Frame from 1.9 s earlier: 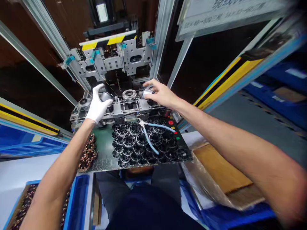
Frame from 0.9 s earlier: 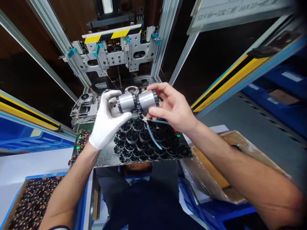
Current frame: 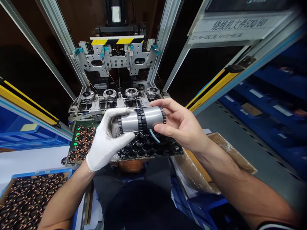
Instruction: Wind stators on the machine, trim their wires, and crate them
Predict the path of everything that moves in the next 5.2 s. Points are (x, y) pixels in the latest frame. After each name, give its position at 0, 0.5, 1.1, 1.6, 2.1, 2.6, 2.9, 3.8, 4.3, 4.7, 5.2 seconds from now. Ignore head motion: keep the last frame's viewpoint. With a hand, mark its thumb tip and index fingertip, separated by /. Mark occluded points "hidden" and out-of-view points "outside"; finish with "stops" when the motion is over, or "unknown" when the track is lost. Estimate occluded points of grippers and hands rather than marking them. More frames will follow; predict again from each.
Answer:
unwound steel stator: (129, 122) (128, 120) (138, 106) (132, 79) (134, 85) (136, 89) (135, 90) (136, 91) (131, 93) stops
unwound steel stator: (153, 117) (152, 114) (159, 101) (161, 80) (157, 84) (155, 89) (151, 90) stops
left hand: (139, 134)/(130, 114) (134, 131)/(127, 111) (143, 114)/(137, 97) (137, 88)/(133, 77) (135, 91)/(134, 82) (136, 95)/(136, 81) (135, 95)/(135, 81) (137, 98)/(135, 83) (97, 88)/(95, 77) (90, 102)/(89, 92) (111, 98)/(110, 90)
right hand: (150, 131)/(152, 106) (152, 123)/(158, 114) (157, 108)/(156, 95) (155, 87)/(158, 78) (152, 78)/(159, 81) (148, 91)/(153, 83) (151, 102)/(150, 86) (152, 96)/(151, 87) (153, 101)/(150, 87) (147, 96)/(146, 89) (128, 96)/(127, 90)

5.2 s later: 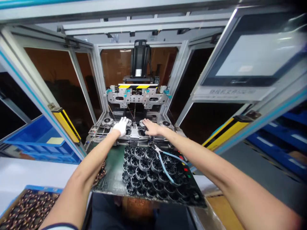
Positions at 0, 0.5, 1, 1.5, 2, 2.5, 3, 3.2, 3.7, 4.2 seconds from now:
copper-wound stator: (83, 179) (83, 179) (81, 179) (70, 202) outside outside (125, 228) outside outside (128, 229)
left hand: (129, 127)/(128, 119) (67, 171)/(58, 158) (90, 179)/(85, 174) (86, 201)/(79, 193) outside/(134, 229) outside outside/(131, 219) outside outside outside/(136, 222)
right hand: (143, 127)/(143, 121) (178, 141)/(179, 125) (192, 181)/(193, 178) (189, 183)/(190, 177) (201, 226)/(197, 218) outside outside outside outside outside

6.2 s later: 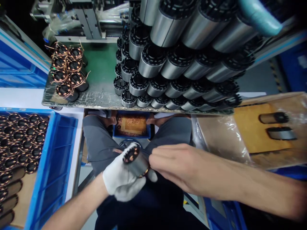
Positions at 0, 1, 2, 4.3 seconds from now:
copper-wound stator: (136, 160) (150, 171) (149, 179) (107, 81)
copper-wound stator: (66, 92) (66, 92) (66, 92) (101, 141)
right hand: (153, 164)/(168, 176) (163, 176)/(186, 188) (164, 178)/(180, 184) (149, 172)/(144, 172)

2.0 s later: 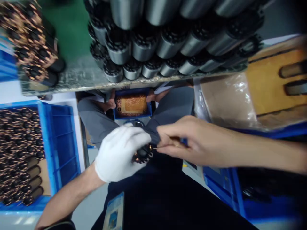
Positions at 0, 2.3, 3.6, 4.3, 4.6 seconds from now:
copper-wound stator: (143, 151) (81, 52) stops
copper-wound stator: (40, 74) (80, 122) (121, 131) (110, 136) (124, 137)
left hand: (146, 150)/(148, 136) (116, 123)/(95, 108) (142, 136)/(126, 100) (129, 139)/(121, 129) (129, 134)/(128, 128)
right hand: (155, 148)/(172, 152) (135, 145)/(135, 146) (126, 128)/(127, 120) (140, 129)/(137, 126) (145, 120)/(127, 110)

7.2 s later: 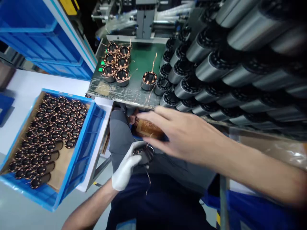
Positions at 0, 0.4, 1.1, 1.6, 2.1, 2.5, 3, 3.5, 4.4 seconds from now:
copper-wound stator: (143, 154) (116, 151) (115, 119) (113, 109) (125, 87) (128, 86) (138, 72) stops
copper-wound stator: (123, 77) (119, 78) (120, 90) (120, 77) (192, 151) (179, 160) (177, 157) (165, 146) hidden
left hand: (144, 156)/(146, 144) (124, 155)/(117, 141) (122, 123)/(115, 110) (121, 111)/(111, 99) (131, 92)/(124, 79) (130, 91)/(122, 76) (165, 147)/(159, 109) (188, 167)/(182, 141) unknown
right hand: (145, 133)/(139, 117) (119, 85)/(120, 85) (116, 101)/(120, 99) (111, 76)/(123, 79) (196, 160)/(194, 159) (177, 161)/(177, 166) (175, 168)/(174, 169) (222, 160)/(200, 157) (219, 177)/(203, 180)

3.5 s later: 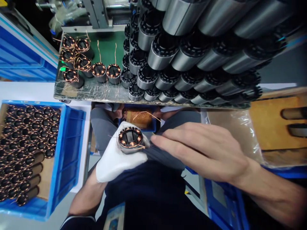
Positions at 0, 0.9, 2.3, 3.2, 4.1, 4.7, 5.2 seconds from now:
copper-wound stator: (131, 140) hidden (148, 149) (146, 150) (163, 151) (166, 159) (161, 158)
right hand: (167, 145)/(151, 146) (168, 160)/(162, 164) (158, 143)/(155, 144) (167, 143)/(158, 147) (168, 154)/(181, 160) (187, 180)/(183, 167) (189, 173)/(188, 159)

